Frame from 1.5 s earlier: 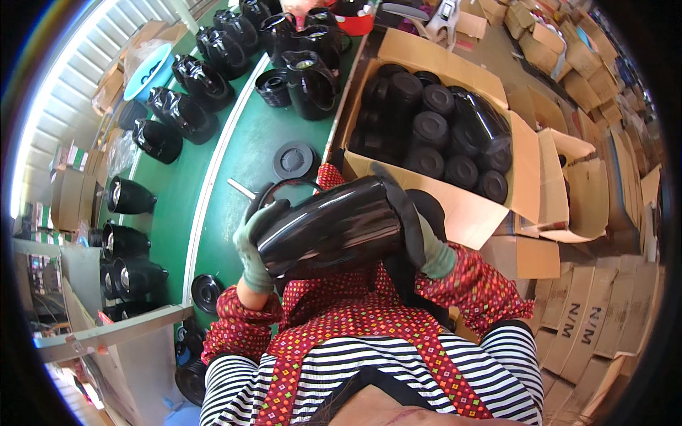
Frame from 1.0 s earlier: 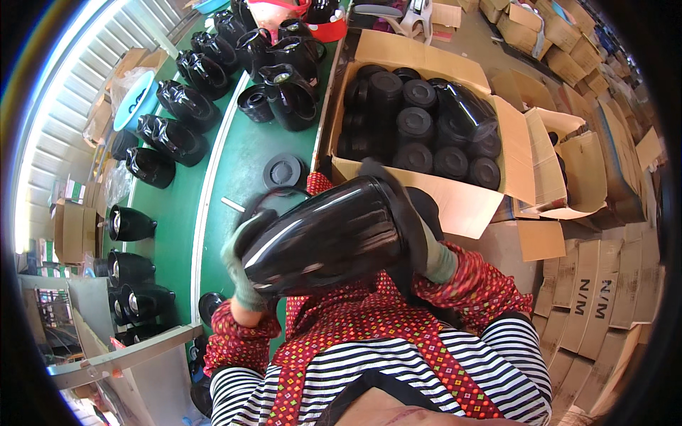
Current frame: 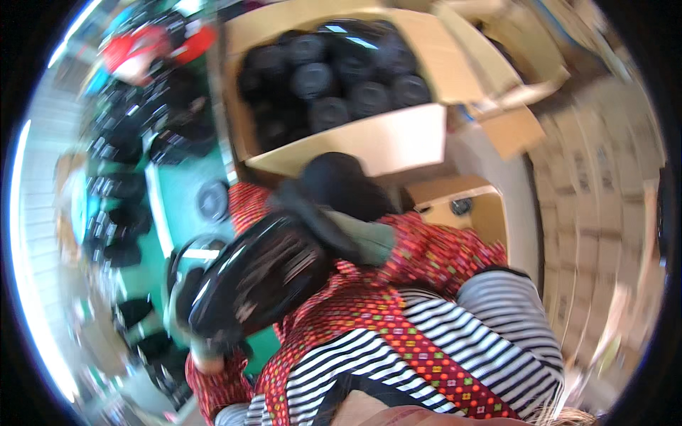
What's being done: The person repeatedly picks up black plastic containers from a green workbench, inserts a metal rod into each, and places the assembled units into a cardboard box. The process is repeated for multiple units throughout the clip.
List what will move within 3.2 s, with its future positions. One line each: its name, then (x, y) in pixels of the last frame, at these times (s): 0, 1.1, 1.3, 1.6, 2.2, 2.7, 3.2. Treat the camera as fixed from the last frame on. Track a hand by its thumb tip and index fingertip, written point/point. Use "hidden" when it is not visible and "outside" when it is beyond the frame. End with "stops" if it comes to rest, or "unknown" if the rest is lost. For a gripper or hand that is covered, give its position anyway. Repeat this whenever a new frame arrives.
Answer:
glossy black thermos jug: (261, 277) (253, 281) (244, 271) (257, 257) (252, 272) (294, 239) (285, 251)
left hand: (213, 300)/(199, 274) (277, 269)/(266, 236) (245, 270)/(233, 242) (239, 267)/(218, 245) (262, 268)/(264, 235) (231, 270)/(199, 241) (207, 273)/(202, 253)
right hand: (285, 215)/(264, 225) (306, 313)/(232, 252) (279, 236)/(249, 197) (292, 188)/(272, 179) (288, 267)/(252, 202) (274, 205)/(265, 200) (262, 219)/(251, 217)

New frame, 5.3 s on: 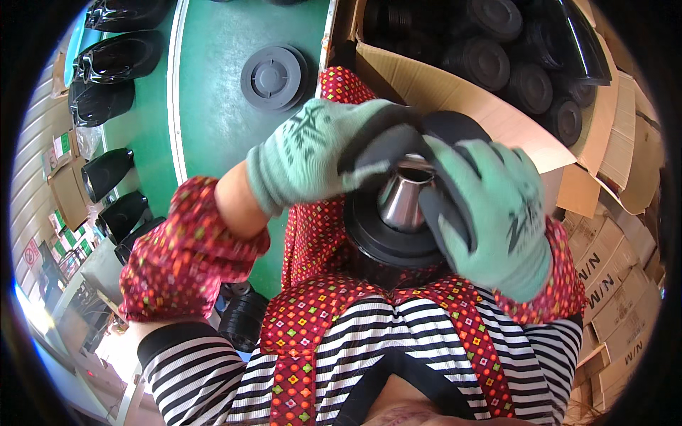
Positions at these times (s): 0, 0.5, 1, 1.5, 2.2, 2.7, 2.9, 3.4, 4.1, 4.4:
glossy black thermos jug: (396, 250) (396, 250) (397, 254) (352, 149) (127, 90) (125, 96) stops
glossy black thermos jug: (107, 174) (107, 174) (107, 174) (107, 174) (107, 174) (113, 169) (118, 185) (216, 215) (251, 220) (251, 218)
metal T-handle tool: (407, 186) (410, 181) (241, 150) (247, 207) (247, 207) (247, 207) (247, 207) (247, 207) hidden hidden
left hand: (389, 156)/(409, 111) (407, 139)/(417, 117) (230, 168)/(229, 161) (316, 262)/(267, 219) (131, 111)/(135, 117) (117, 164)/(110, 177) (136, 186)/(125, 190) (207, 261)/(153, 245) (260, 231)/(222, 195) (257, 234)/(224, 194)
right hand: (436, 210)/(431, 140) (429, 198)/(444, 131) (417, 266)/(427, 196) (434, 45)/(366, 46) (283, 137)/(272, 106) (279, 143)/(269, 116) (263, 145)/(250, 105) (233, 206)/(227, 143) (272, 128)/(254, 80) (283, 100)/(256, 53)

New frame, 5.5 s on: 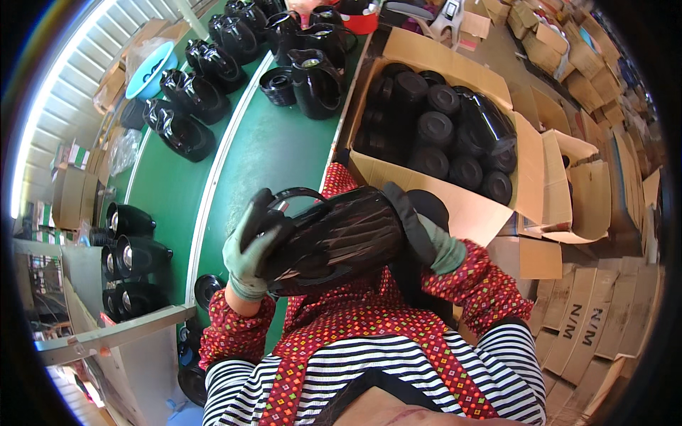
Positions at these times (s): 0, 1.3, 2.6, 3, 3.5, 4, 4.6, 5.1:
glossy black thermos jug: (332, 241) (378, 255) (385, 263) (373, 233) stops
metal T-handle tool: hidden hidden (266, 233) (309, 187) (396, 228) (384, 220) (371, 211) (376, 196)
round black base cap: (401, 220) (436, 240) (381, 226) (368, 210) stops
left hand: (298, 237)/(273, 209) (324, 246)/(310, 209) (260, 254)/(251, 222) (287, 217)/(292, 179) (392, 232)/(406, 200) (383, 240)/(387, 235) (358, 191)/(364, 161) (362, 185)/(373, 162)
right hand: (395, 188)/(365, 194) (429, 206)/(395, 185) (371, 228)/(355, 215) (356, 182)/(334, 159) (350, 185)/(336, 177) (362, 207)/(353, 185) (378, 222)/(373, 179) (406, 205)/(393, 178)

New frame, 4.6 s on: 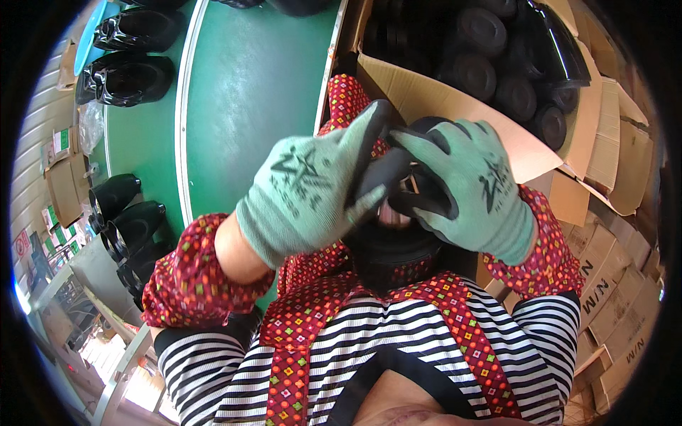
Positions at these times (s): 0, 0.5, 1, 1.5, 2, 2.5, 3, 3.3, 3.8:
glossy black thermos jug: (394, 256) (394, 256) (394, 256) (396, 247) (397, 239) (398, 233) (230, 131) (129, 144) (120, 120)
metal T-handle tool: (394, 202) (402, 181) (417, 167) (386, 168) (376, 152) (252, 163) (258, 167) stops
round black base cap: (392, 232) (392, 232) hidden hidden hidden (389, 206) hidden hidden hidden
left hand: (372, 166)/(382, 103) (380, 142)/(399, 109) (397, 218)/(420, 187) (485, 269)/(498, 215) (410, 283)/(445, 248) (295, 152)/(290, 116) (223, 226)/(216, 189) (122, 173)/(122, 165) (117, 134)/(118, 147)
right hand: (404, 203)/(399, 135) (451, 197)/(434, 143) (316, 132)/(277, 122) (349, 180)/(314, 151) (377, 140)/(357, 104) (418, 240)/(421, 188) (303, 55)/(280, 72) (288, 139)/(277, 125) (495, 64)/(495, 64)

